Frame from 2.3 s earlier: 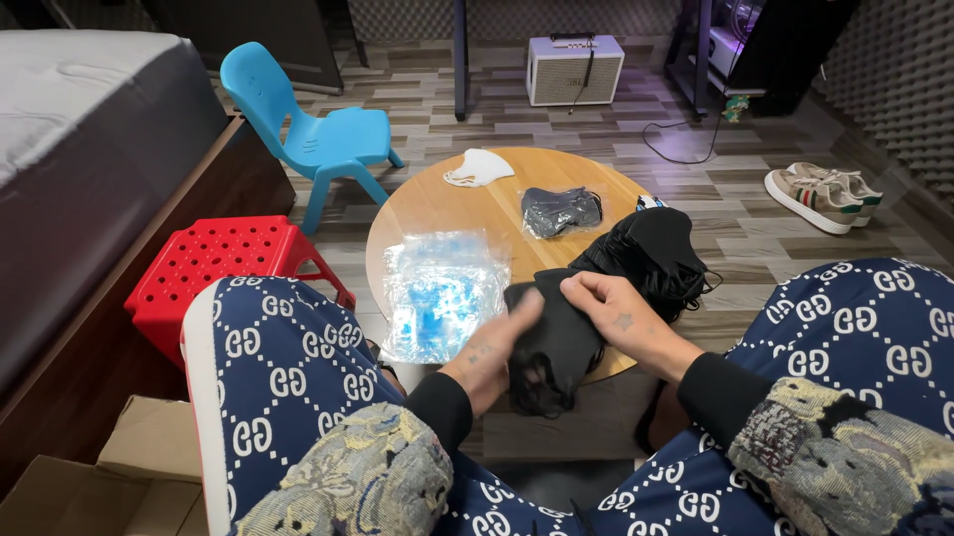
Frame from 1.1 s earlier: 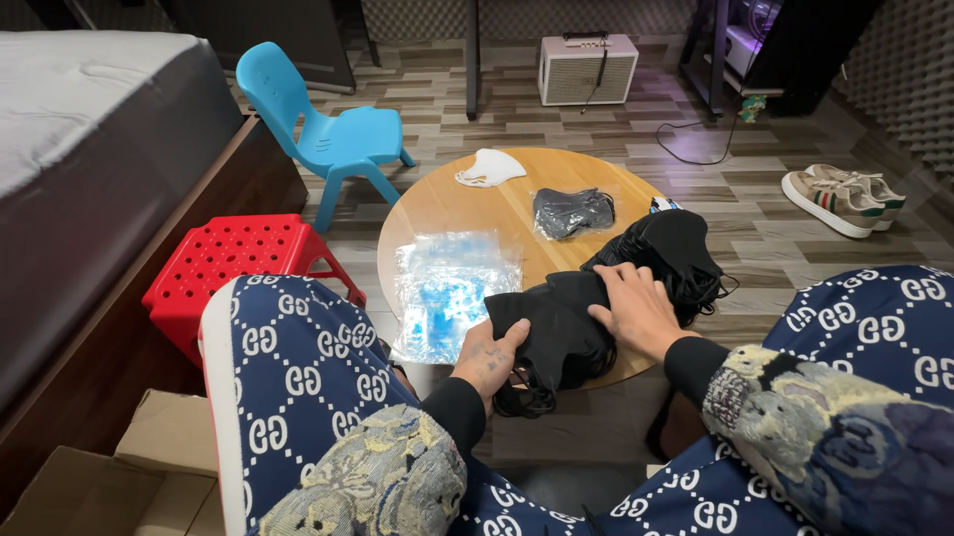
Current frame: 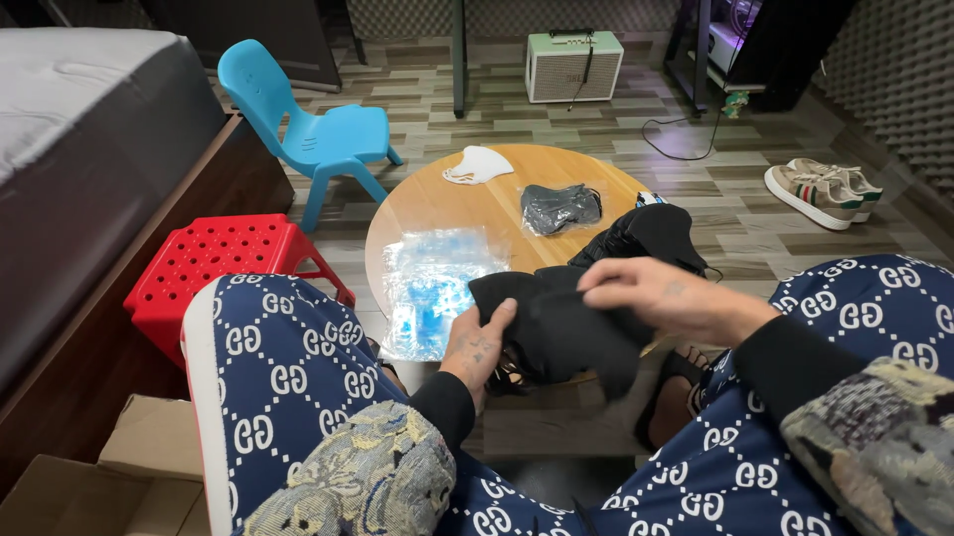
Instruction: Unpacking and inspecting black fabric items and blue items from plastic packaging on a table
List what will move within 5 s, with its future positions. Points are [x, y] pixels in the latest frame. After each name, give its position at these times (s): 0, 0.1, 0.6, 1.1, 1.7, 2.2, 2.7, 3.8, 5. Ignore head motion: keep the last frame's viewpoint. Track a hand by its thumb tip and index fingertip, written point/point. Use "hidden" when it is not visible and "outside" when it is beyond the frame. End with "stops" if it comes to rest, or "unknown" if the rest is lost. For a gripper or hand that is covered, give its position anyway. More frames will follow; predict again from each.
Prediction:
stack of black face masks: [514, 316] [517, 316] [540, 336] [551, 328] [555, 331] [543, 340] [525, 336] stops
black face mask: [587, 337] [560, 340] [558, 330] hidden hidden hidden hidden hidden hidden
black face mask: hidden hidden hidden hidden hidden hidden [572, 301] [575, 298] [558, 331]
left hand: [522, 291]/[512, 304] [539, 294]/[530, 309] [539, 278]/[546, 310] [542, 269]/[532, 289] [513, 279]/[528, 272] [550, 312]/[543, 328] [523, 313]/[507, 326] [521, 315]/[508, 326] [551, 294]/[547, 311]
right hand: [589, 295]/[582, 298] [566, 301]/[562, 301] [563, 298]/[567, 289] [571, 287]/[563, 299] [564, 290]/[555, 315] [555, 282]/[548, 295] [584, 321]/[584, 286] [581, 322]/[597, 268] [566, 301]/[572, 293]

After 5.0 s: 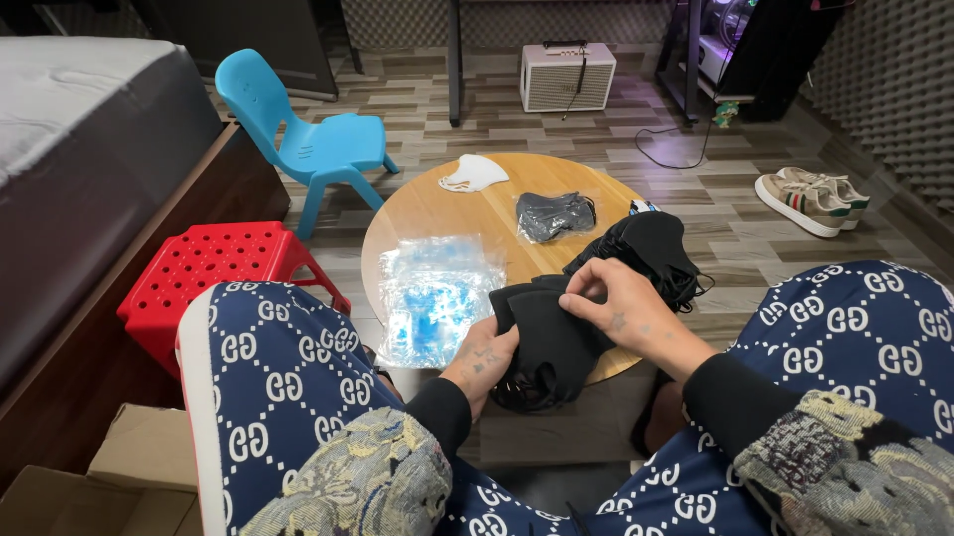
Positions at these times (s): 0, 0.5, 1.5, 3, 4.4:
stack of black face masks: [529, 342] [542, 342] [551, 333] [523, 345] [525, 342]
black face mask: hidden hidden hidden [574, 307] [559, 342]
left hand: [548, 300]/[544, 317] [538, 296]/[534, 311] [513, 278]/[529, 276] [520, 321]/[511, 334] [546, 306]/[544, 326]
right hand: [563, 308]/[569, 299] [565, 298]/[565, 293] [561, 286]/[554, 312] [586, 297]/[591, 284] [559, 314]/[565, 304]

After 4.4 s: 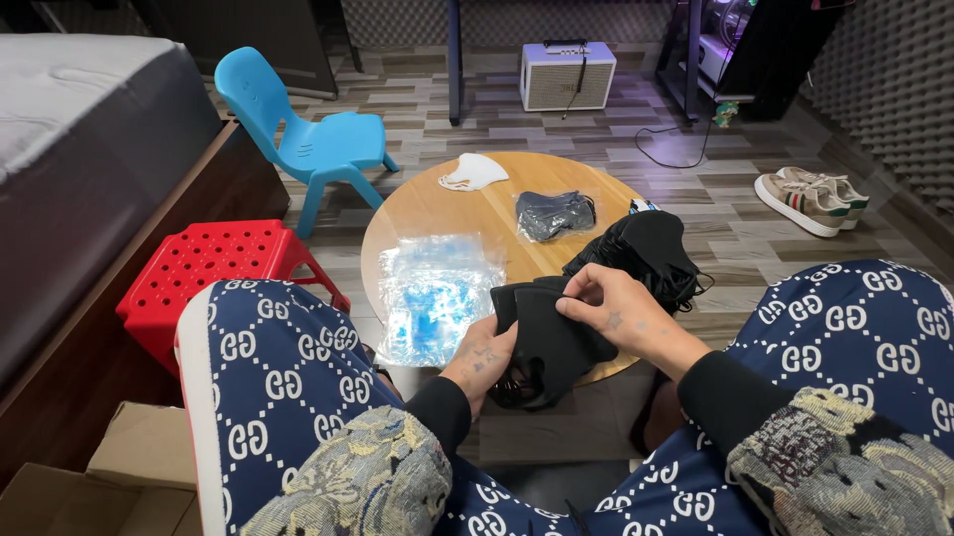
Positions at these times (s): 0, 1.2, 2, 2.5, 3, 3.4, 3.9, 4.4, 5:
stack of black face masks: [525, 339] [552, 343] [524, 346] [524, 343] [522, 341] [510, 322] [519, 338] [539, 342] [552, 336]
black face mask: hidden hidden hidden [572, 304] [576, 308] [635, 295] [556, 332] [553, 336] hidden
left hand: [546, 303]/[544, 324] [509, 284]/[527, 278] [527, 315]/[512, 331] [522, 315]/[510, 328] [526, 313]/[513, 327] [509, 294]/[496, 310] [542, 297]/[534, 313] [540, 266]/[537, 308] [513, 271]/[519, 280]
right hand: [559, 312]/[565, 302] [564, 298]/[549, 321] [568, 295]/[568, 298] [583, 323]/[586, 278] [592, 306]/[598, 283] [641, 268]/[639, 261] [555, 310]/[558, 299] [558, 308]/[563, 298] [572, 292]/[563, 310]

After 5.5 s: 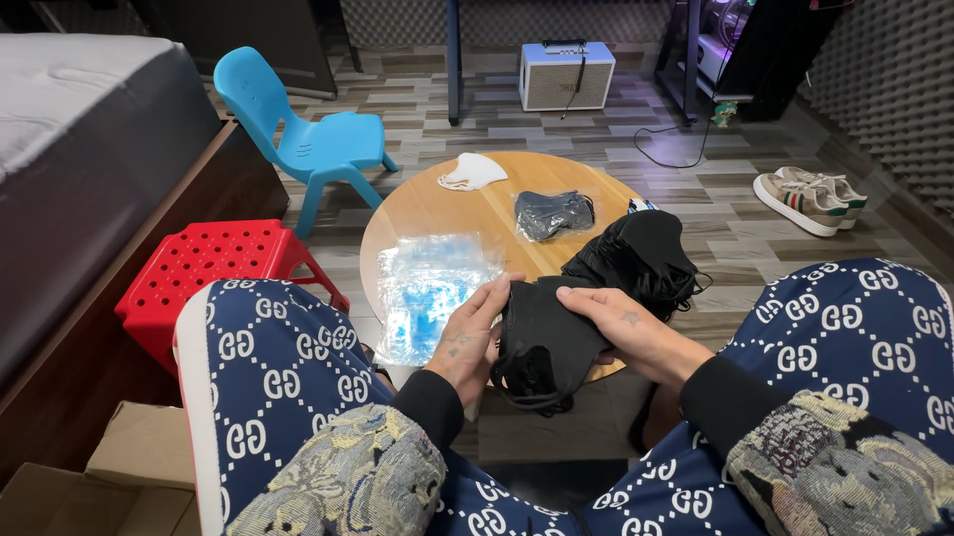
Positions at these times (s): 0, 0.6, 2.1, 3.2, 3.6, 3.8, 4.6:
stack of black face masks: [547, 338] [538, 346] [512, 327] [534, 345] [542, 340] stops
black face mask: hidden hidden [632, 283] [552, 333] hidden hidden hidden
left hand: [508, 279]/[523, 276] [547, 312]/[543, 328] [515, 297]/[503, 314] [549, 280]/[549, 311] [548, 299]/[545, 314] [530, 280]/[531, 295] [526, 284]/[537, 300]
right hand: [557, 293]/[546, 321] [543, 290]/[541, 308] [641, 252]/[637, 251] [558, 305]/[567, 302] [552, 297]/[554, 298] [560, 293]/[558, 305] [554, 283]/[553, 306]

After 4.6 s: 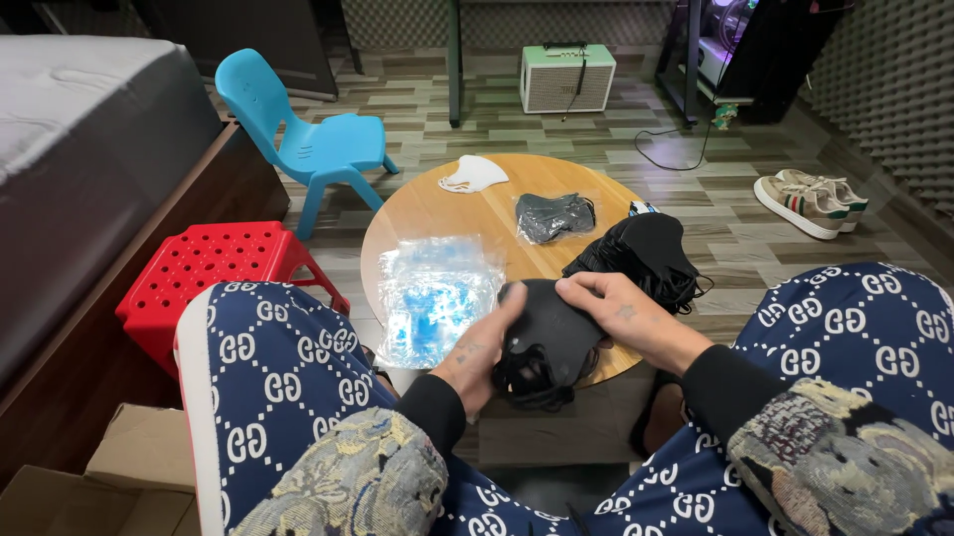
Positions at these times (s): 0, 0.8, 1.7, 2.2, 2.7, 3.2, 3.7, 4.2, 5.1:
stack of black face masks: [547, 337] [519, 339] [511, 333] [519, 332] [533, 341] [540, 339] [553, 334] [549, 332] [551, 351]
black face mask: hidden [568, 310] [591, 290] [543, 335] [542, 333] [544, 332] hidden hidden hidden
left hand: [528, 286]/[538, 302] [519, 314]/[505, 324] [513, 306]/[498, 316] [531, 307]/[520, 312] [545, 304]/[543, 322] [540, 291]/[531, 302] [521, 275]/[516, 277] [507, 279]/[520, 271] [546, 318]/[539, 317]
right hand: [555, 286]/[554, 308] [580, 334]/[579, 293] [620, 269]/[614, 259] [571, 312]/[559, 317] [567, 312]/[578, 306] [566, 309]/[575, 291] [563, 289]/[563, 310] [561, 286]/[562, 314] [559, 302]/[549, 315]

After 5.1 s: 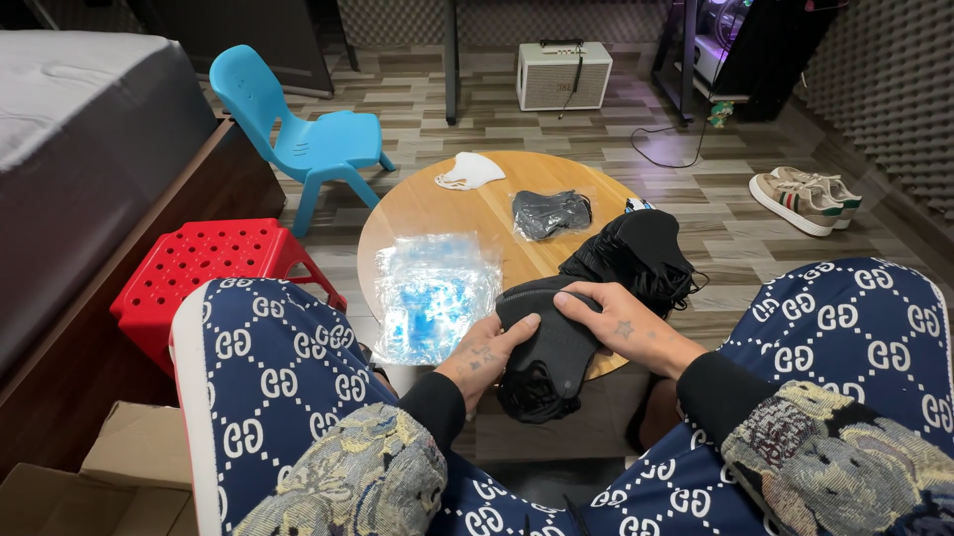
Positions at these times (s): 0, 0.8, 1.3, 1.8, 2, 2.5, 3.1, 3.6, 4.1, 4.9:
stack of black face masks: [547, 345] [548, 322] [570, 314] [575, 315] [573, 315] [573, 315] [573, 317] [571, 321] [632, 232] [588, 288]
clear plastic bag: [434, 302] [434, 302] [434, 302] [434, 302] [439, 305] [438, 309] [476, 271] [513, 282] [537, 291] [540, 322]
left hand: [542, 313]/[535, 312] [528, 303]/[514, 308] [471, 291]/[457, 301] [427, 314]/[384, 310] [415, 312]/[371, 303] [391, 326]/[361, 314] [470, 255]/[452, 244] [492, 261]/[486, 264] [519, 265]/[504, 262] [542, 280]/[536, 269]
right hand: [556, 297]/[546, 310] [557, 286]/[554, 284] [572, 286]/[576, 285] [580, 286]/[584, 289] [578, 285]/[582, 289] [574, 284]/[582, 289] [571, 287]/[570, 295] [568, 292]/[566, 291] [636, 205]/[634, 195] [581, 287]/[575, 279]

